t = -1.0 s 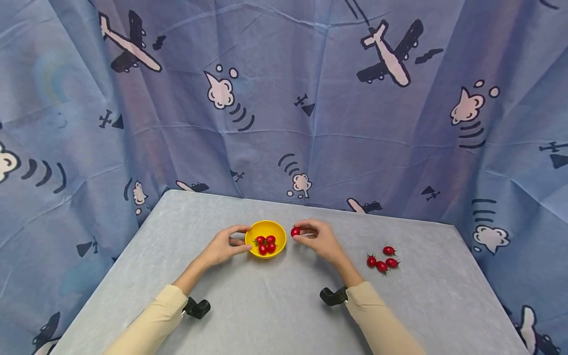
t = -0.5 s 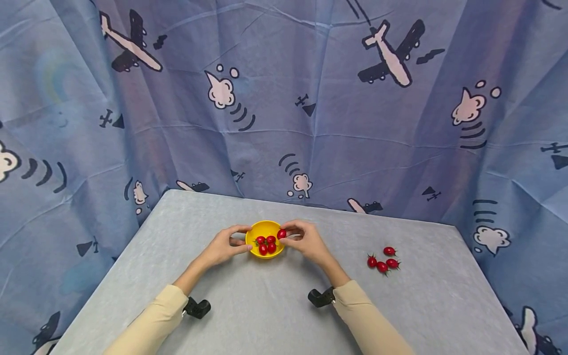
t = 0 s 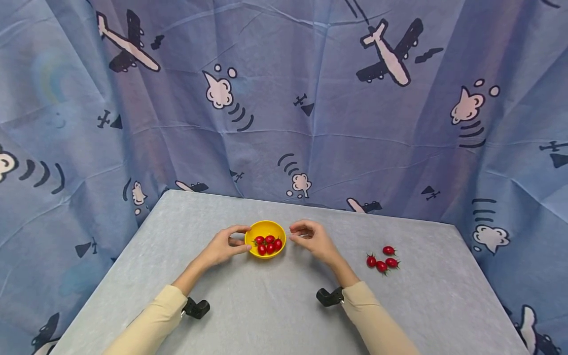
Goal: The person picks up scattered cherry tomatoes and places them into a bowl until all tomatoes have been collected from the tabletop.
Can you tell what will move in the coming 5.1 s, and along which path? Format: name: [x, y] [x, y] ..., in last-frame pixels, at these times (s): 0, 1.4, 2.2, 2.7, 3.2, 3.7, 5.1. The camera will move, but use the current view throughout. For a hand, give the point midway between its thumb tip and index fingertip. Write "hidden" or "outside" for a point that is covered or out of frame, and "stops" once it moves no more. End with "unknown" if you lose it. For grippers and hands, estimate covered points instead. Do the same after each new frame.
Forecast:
red cherry tomato: [391, 262] [391, 262] [391, 262] [391, 262] [392, 261] [398, 251] [325, 228]
right hand: [300, 233] [404, 245] [406, 259] [401, 260] [400, 260] [404, 252] [334, 228]

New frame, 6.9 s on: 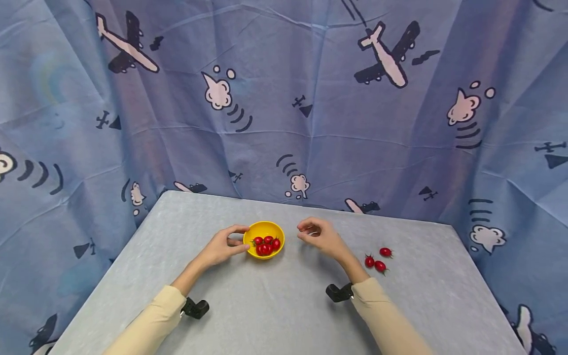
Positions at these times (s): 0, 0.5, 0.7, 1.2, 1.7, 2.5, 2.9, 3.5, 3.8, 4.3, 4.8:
red cherry tomato: [385, 251] [385, 251] [385, 251] [385, 251] [385, 251] [385, 250] [386, 245] [365, 232] [343, 229] [309, 229] [288, 228]
right hand: [307, 232] [359, 233] [380, 236] [399, 245] [395, 246] [393, 251] [394, 247] [374, 233] [352, 230] [320, 231] [297, 230]

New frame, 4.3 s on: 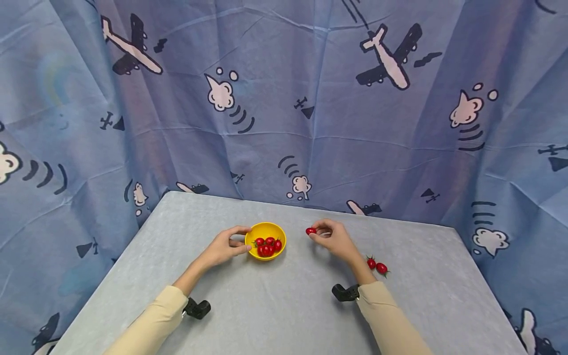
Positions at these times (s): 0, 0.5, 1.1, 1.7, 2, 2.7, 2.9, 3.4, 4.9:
red cherry tomato: [311, 231] [289, 230] [276, 233] hidden hidden hidden hidden hidden hidden
right hand: [321, 232] [298, 232] [285, 233] [312, 231] [333, 232] [389, 244] [395, 249] [396, 255] [393, 264]

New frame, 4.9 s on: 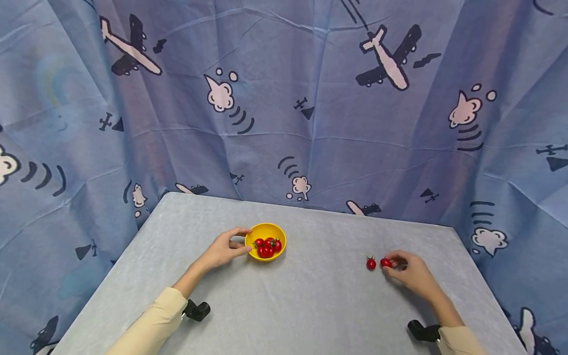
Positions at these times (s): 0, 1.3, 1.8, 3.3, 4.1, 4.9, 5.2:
red cherry tomato: [386, 262] [342, 232] [318, 231] [277, 237] hidden hidden hidden
right hand: [393, 264] [349, 233] [326, 233] [285, 237] [328, 236] [384, 249] [383, 257]

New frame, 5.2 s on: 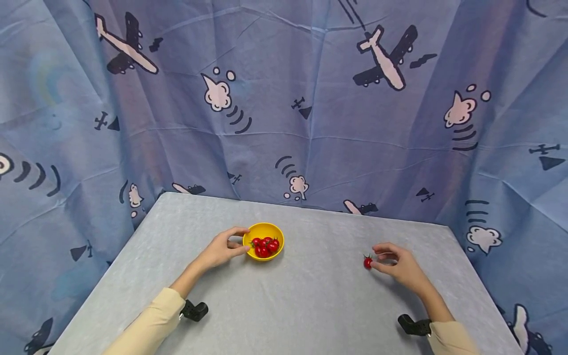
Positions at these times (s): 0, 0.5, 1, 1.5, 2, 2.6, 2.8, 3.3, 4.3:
red cherry tomato: [367, 262] [367, 262] [367, 261] [364, 253] [350, 245] [318, 236] [310, 234] [291, 233] [276, 233]
right hand: [380, 255] [376, 259] [374, 261] [371, 254] [358, 245] [326, 237] [318, 235] [299, 235] [285, 235]

